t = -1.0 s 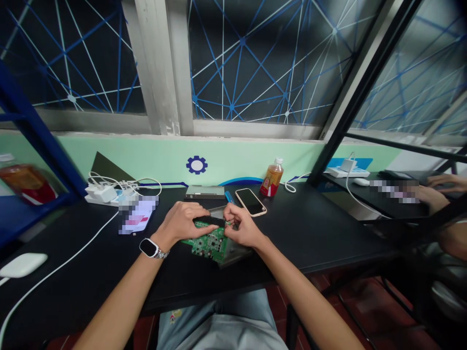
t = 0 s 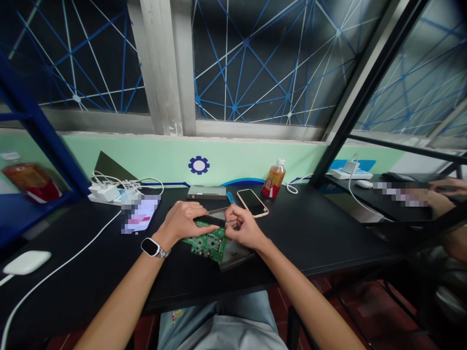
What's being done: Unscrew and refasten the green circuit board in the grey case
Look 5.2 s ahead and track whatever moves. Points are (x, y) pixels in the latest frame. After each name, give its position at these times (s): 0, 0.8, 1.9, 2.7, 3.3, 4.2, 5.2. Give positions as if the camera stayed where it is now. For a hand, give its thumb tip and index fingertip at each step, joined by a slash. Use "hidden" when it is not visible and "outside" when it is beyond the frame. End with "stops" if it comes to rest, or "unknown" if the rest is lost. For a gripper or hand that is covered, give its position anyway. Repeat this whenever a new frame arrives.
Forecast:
green circuit board: (208, 240) (206, 236) (206, 236) (205, 236) (207, 240) (210, 221) (212, 212)
left hand: (215, 226)/(207, 220) (213, 223)/(205, 218) (213, 224)/(205, 218) (211, 224)/(204, 218) (215, 227)/(205, 222) (191, 195)/(188, 198) (206, 208)/(211, 194)
right hand: (224, 231)/(229, 224) (223, 225)/(226, 220) (223, 226)/(229, 217) (223, 223)/(226, 220) (223, 231)/(227, 225) (230, 210)/(227, 208) (222, 224)/(220, 221)

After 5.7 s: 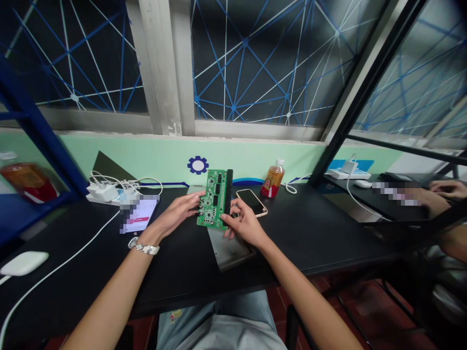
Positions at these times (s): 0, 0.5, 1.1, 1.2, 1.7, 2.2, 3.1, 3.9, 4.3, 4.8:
green circuit board: (216, 198) (216, 206) (217, 213) (220, 211) (213, 215) (217, 216) (222, 219) (220, 211) stops
left hand: (198, 197)/(207, 193) (217, 208)/(225, 204) (204, 202)/(218, 205) (206, 200)/(216, 206) (210, 206)/(213, 222) (209, 205)/(213, 216) (218, 210)/(214, 219) (204, 200)/(208, 210) (211, 208)/(207, 201) (211, 208)/(210, 199)
right hand: (223, 216)/(230, 210) (217, 233)/(219, 213) (229, 211)/(226, 210) (231, 213)/(229, 209) (218, 254)/(218, 213) (223, 226)/(223, 211) (226, 209)/(222, 213) (232, 212)/(228, 209) (231, 220)/(227, 215) (233, 219)/(230, 211)

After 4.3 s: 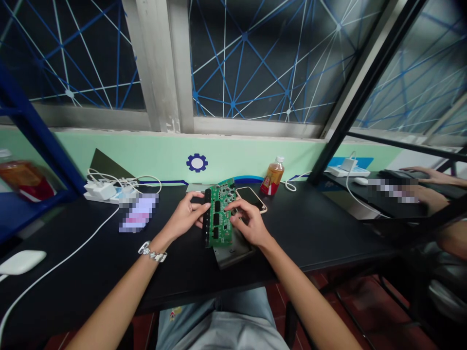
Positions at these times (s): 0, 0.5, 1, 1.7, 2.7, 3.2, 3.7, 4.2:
left hand: (210, 205)/(206, 198) (210, 206)/(209, 196) (214, 205)/(213, 202) (220, 210)/(217, 203) (206, 210)/(209, 209) (215, 210)/(218, 213) (206, 202)/(207, 207) (212, 208)/(216, 204)
right hand: (231, 218)/(227, 213) (232, 216)/(229, 209) (216, 221)/(226, 218) (217, 226)/(221, 219) (234, 212)/(235, 190) (218, 239)/(219, 198) (228, 216)/(228, 196) (223, 218)/(220, 205)

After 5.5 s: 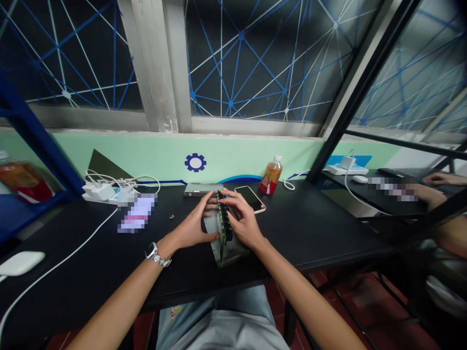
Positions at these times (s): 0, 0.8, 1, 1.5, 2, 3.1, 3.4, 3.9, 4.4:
green circuit board: (223, 227) (212, 212) (212, 214) (215, 207) (216, 210) (214, 218) (220, 219) (215, 217) (218, 232)
left hand: (220, 235)/(215, 191) (213, 207)/(212, 194) (211, 204)/(210, 195) (197, 201)/(202, 188) (208, 206)/(208, 192) (207, 205)/(207, 202) (215, 210)/(216, 205) (207, 201)/(211, 200) (214, 216)/(207, 204)
right hand: (226, 211)/(220, 203) (218, 213)/(215, 215) (224, 209)/(222, 211) (230, 204)/(231, 212) (222, 211)/(215, 211) (223, 207)/(221, 203) (218, 216)/(213, 210) (222, 210)/(222, 203) (227, 216)/(230, 214)

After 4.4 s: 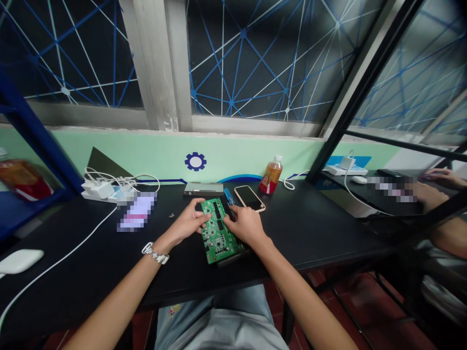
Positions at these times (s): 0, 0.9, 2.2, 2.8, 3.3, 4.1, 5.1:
green circuit board: (218, 231) (221, 236) (222, 232) (219, 234) (219, 233) (208, 235) (208, 235)
grey metal case tray: (231, 255) (226, 241) (224, 235) (220, 235) (220, 235) (210, 235) (210, 235)
blue-handled screwdriver: (230, 198) (230, 198) (230, 198) (230, 198) (230, 198) (224, 196) (231, 183)
left hand: (215, 215)/(207, 203) (207, 214)/(209, 209) (185, 207)/(187, 207) (171, 215)/(173, 216) (170, 215)/(173, 216) (192, 204)/(192, 206) (203, 201)/(198, 209)
right hand: (228, 216)/(230, 214) (230, 222)/(230, 214) (237, 229)/(236, 218) (234, 236)/(230, 222) (228, 227)/(240, 229) (224, 211)/(233, 219) (223, 191)/(225, 192)

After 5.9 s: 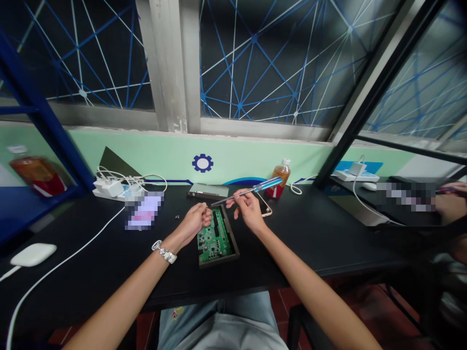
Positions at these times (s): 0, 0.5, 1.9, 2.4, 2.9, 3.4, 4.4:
blue-handled screwdriver: (253, 190) (254, 188) (221, 172) stops
left hand: (211, 202)/(205, 211) (212, 203)/(206, 211) (221, 206)/(220, 203) (222, 203)/(221, 204) (221, 204)/(225, 203) (224, 202)/(220, 200) (223, 201)/(221, 197)
right hand: (236, 195)/(237, 195) (236, 196)/(235, 196) (218, 193)/(221, 196) (217, 194)/(221, 196) (220, 192)/(216, 192) (218, 192)/(221, 196) (220, 193)/(220, 195)

